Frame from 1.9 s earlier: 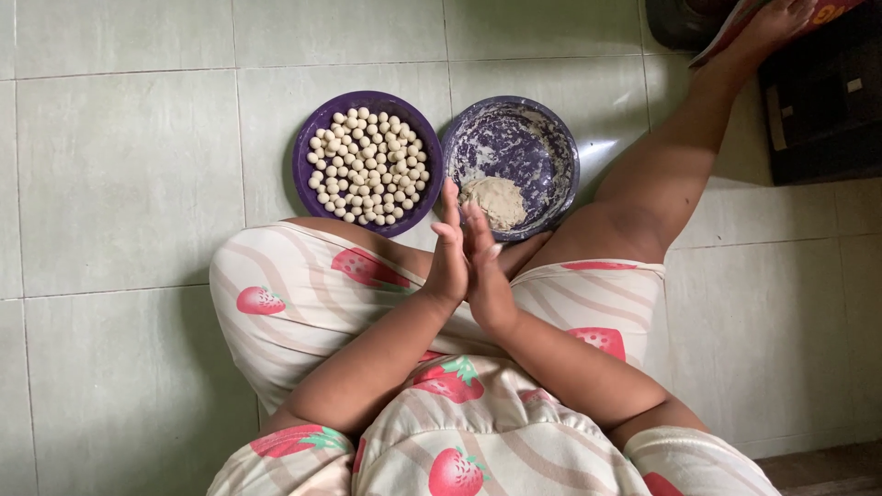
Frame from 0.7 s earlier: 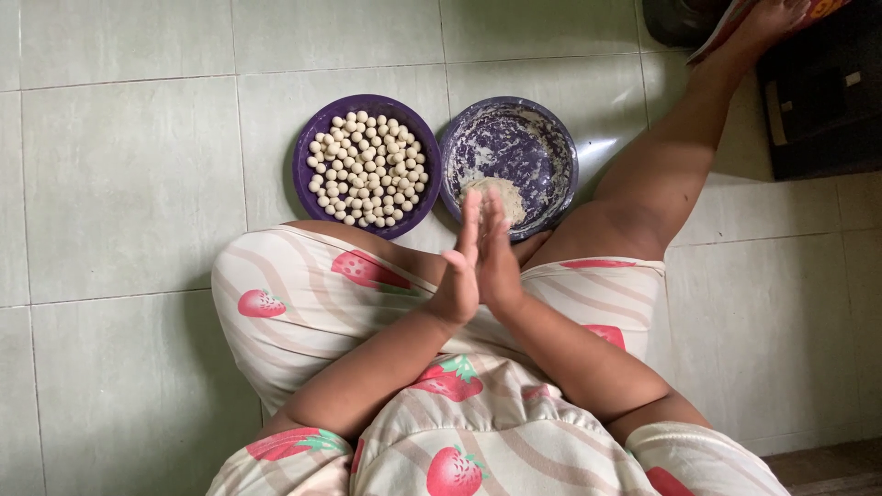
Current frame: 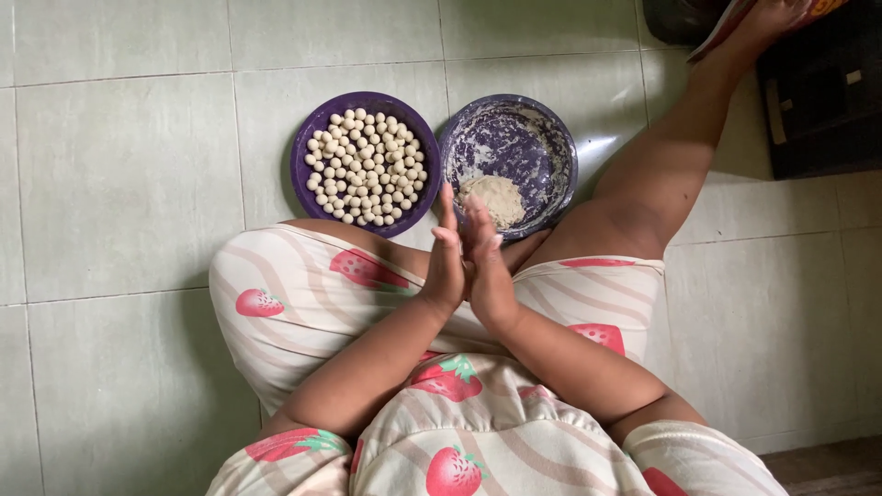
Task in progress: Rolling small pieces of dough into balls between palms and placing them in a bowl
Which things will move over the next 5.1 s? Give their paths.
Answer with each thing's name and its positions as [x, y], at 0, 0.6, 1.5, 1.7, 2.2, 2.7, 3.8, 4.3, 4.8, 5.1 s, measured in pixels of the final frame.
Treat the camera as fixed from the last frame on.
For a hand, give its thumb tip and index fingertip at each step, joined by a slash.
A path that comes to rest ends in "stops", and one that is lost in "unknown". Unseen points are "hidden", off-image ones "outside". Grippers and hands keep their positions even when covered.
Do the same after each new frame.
left hand: [441, 229]/[447, 185] [430, 232]/[444, 189] [458, 237]/[465, 194] [458, 240]/[466, 196] [449, 231]/[458, 190] [438, 231]/[454, 190] [451, 230]/[456, 192] [446, 235]/[456, 196] [455, 239]/[462, 199] [435, 224]/[444, 187]
right hand: [517, 212]/[508, 177] [509, 217]/[498, 179] [474, 246]/[474, 212] [474, 243]/[475, 210] [491, 214]/[488, 179] [492, 224]/[487, 188] [495, 220]/[484, 181] [498, 225]/[484, 184] [497, 216]/[479, 177] [487, 227]/[467, 188]

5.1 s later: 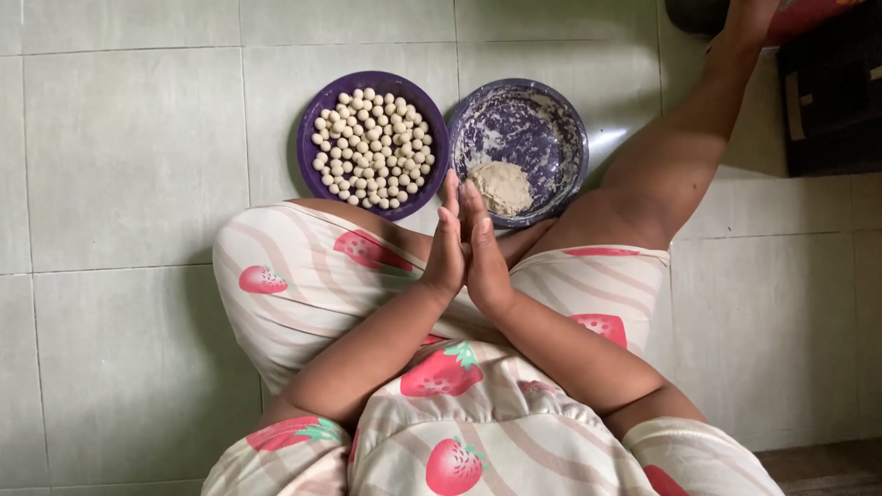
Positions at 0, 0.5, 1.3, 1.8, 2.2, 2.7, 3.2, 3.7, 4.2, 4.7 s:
small dough ball: hidden [464, 245] [460, 232] [457, 225] [401, 198] hidden hidden hidden hidden hidden
left hand: [442, 211]/[452, 174] [426, 210]/[439, 176] [413, 189]/[434, 156] [396, 189]/[420, 154] [376, 183]/[376, 180] [483, 193]/[479, 190] [472, 227]/[474, 201] [470, 226]/[479, 190] [481, 229]/[481, 192] [473, 227]/[481, 176]
right hand: [495, 215]/[476, 176] [495, 215]/[476, 175] [482, 205]/[471, 174] [481, 186]/[445, 189] [444, 173]/[437, 173] [514, 190]/[516, 192] [484, 204]/[487, 196] [498, 202]/[497, 196] [505, 199]/[506, 186] [506, 197]/[512, 196]

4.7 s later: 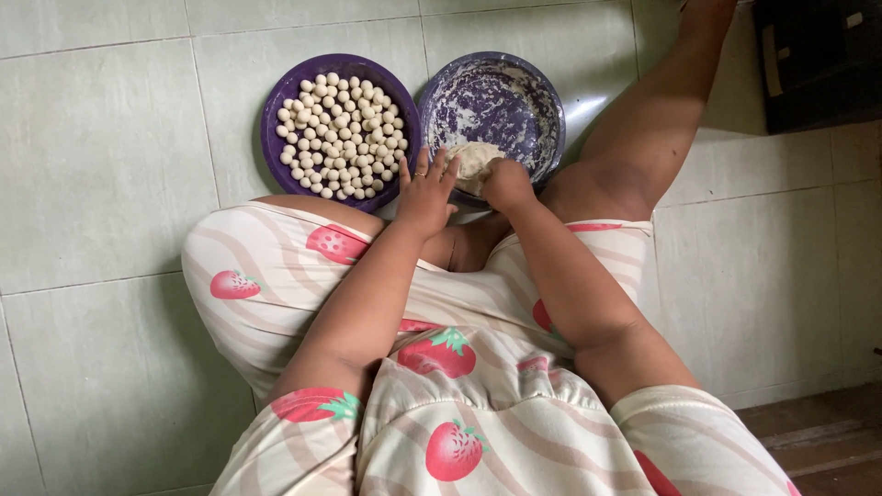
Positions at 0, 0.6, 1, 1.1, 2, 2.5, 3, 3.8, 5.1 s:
small dough ball: hidden [456, 199] [425, 195] [425, 194] hidden hidden hidden hidden hidden
left hand: [455, 213]/[458, 160] [419, 147]/[453, 138] [371, 144]/[438, 130] [372, 145]/[440, 127] [382, 146]/[410, 106] [384, 144]/[413, 101] [403, 158]/[435, 123] [408, 183]/[439, 138] [432, 187]/[442, 140]
right hand: [487, 178]/[493, 177] [459, 199]/[460, 193] [436, 188]/[435, 203] [462, 161]/[451, 158] [475, 146]/[459, 110] [489, 153]/[480, 110] [494, 158]/[486, 115] [510, 147]/[498, 108] [491, 152]/[469, 121]

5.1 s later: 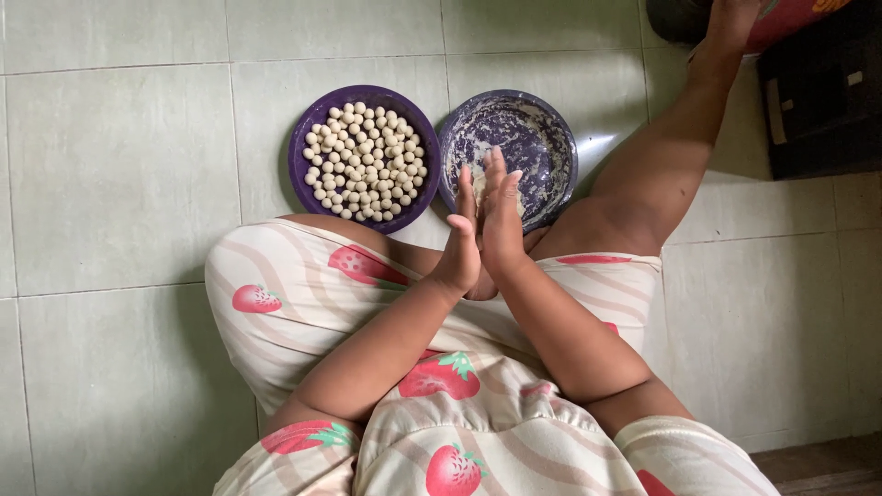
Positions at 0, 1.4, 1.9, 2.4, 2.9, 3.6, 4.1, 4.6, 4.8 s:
left hand: [453, 211]/[464, 167] [461, 229]/[473, 182] [432, 214]/[446, 171] [446, 220]/[462, 174] [434, 213]/[454, 166] [454, 227]/[466, 183] [439, 215]/[452, 177] [447, 229]/[469, 185] [430, 211]/[447, 170]
right hand: [512, 181]/[490, 150] [480, 222]/[463, 188] [502, 209]/[493, 178] [505, 214]/[496, 184] [475, 222]/[473, 191] [501, 204]/[485, 172] [513, 200]/[499, 166] [513, 201]/[499, 170] [492, 216]/[481, 185]

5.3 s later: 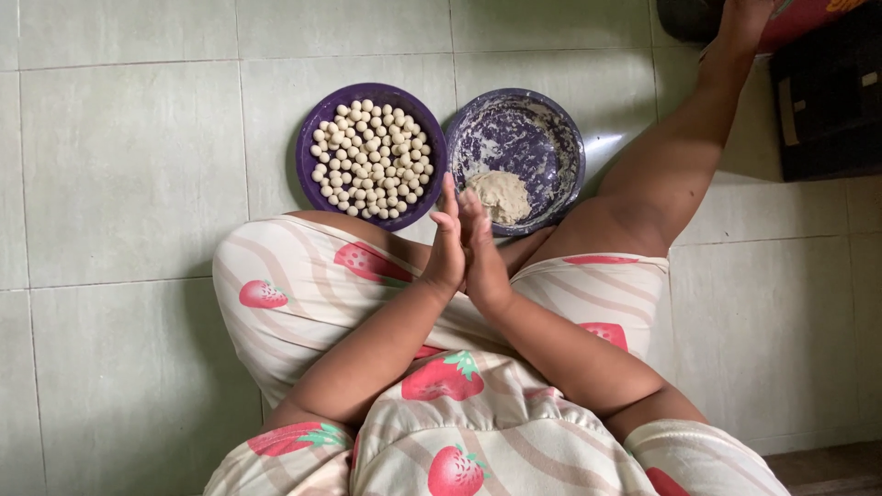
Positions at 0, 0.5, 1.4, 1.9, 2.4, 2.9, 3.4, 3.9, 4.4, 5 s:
left hand: [434, 206]/[442, 175] [434, 203]/[436, 182] [415, 191]/[410, 189] [466, 208]/[454, 192] [482, 232]/[486, 203] [482, 234]/[484, 206] [482, 237]/[483, 206] [481, 239]/[487, 203] [479, 242]/[484, 209] [489, 232]/[485, 203]
right hand: [486, 221]/[474, 190] [487, 211]/[468, 189] [396, 179]/[395, 183] [526, 188]/[536, 187] [507, 216]/[512, 212] [515, 205]/[516, 204] [508, 207]/[513, 203] [514, 213]/[516, 210] [514, 219]/[517, 214] [520, 193]/[516, 196]

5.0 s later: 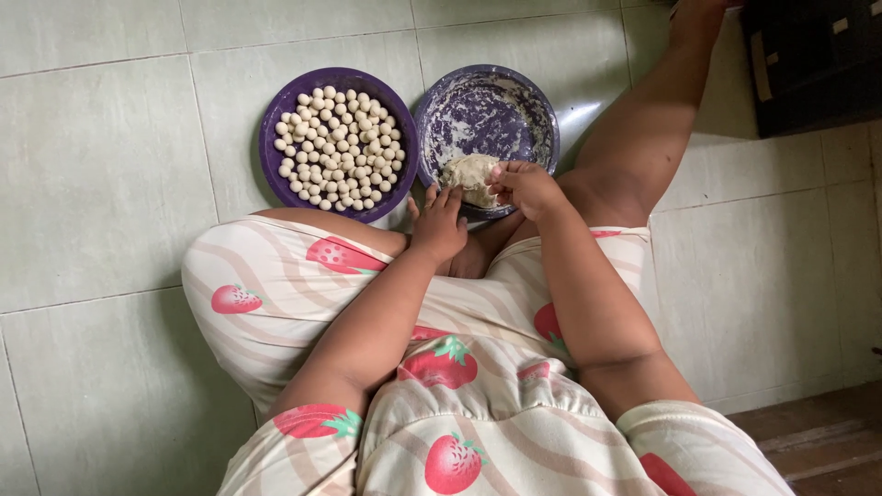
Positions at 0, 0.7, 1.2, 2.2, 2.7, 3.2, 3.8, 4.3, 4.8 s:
small dough ball: [493, 175] [428, 207] [424, 206] [434, 211] [436, 212] hidden hidden hidden hidden
left hand: [464, 214]/[458, 185] [378, 158]/[446, 147] [371, 158]/[438, 145] [383, 160]/[448, 152] [385, 159]/[456, 150] [389, 169]/[446, 144] [394, 167]/[446, 126] [407, 177]/[438, 129] [385, 182]/[426, 129]
right hand: [492, 172]/[489, 174] [465, 178]/[462, 186] [485, 189]/[487, 181] [447, 209]/[446, 201] [455, 202]/[451, 200] [459, 173]/[458, 137] [483, 178]/[462, 134] [481, 178]/[467, 131] [497, 169]/[480, 126]

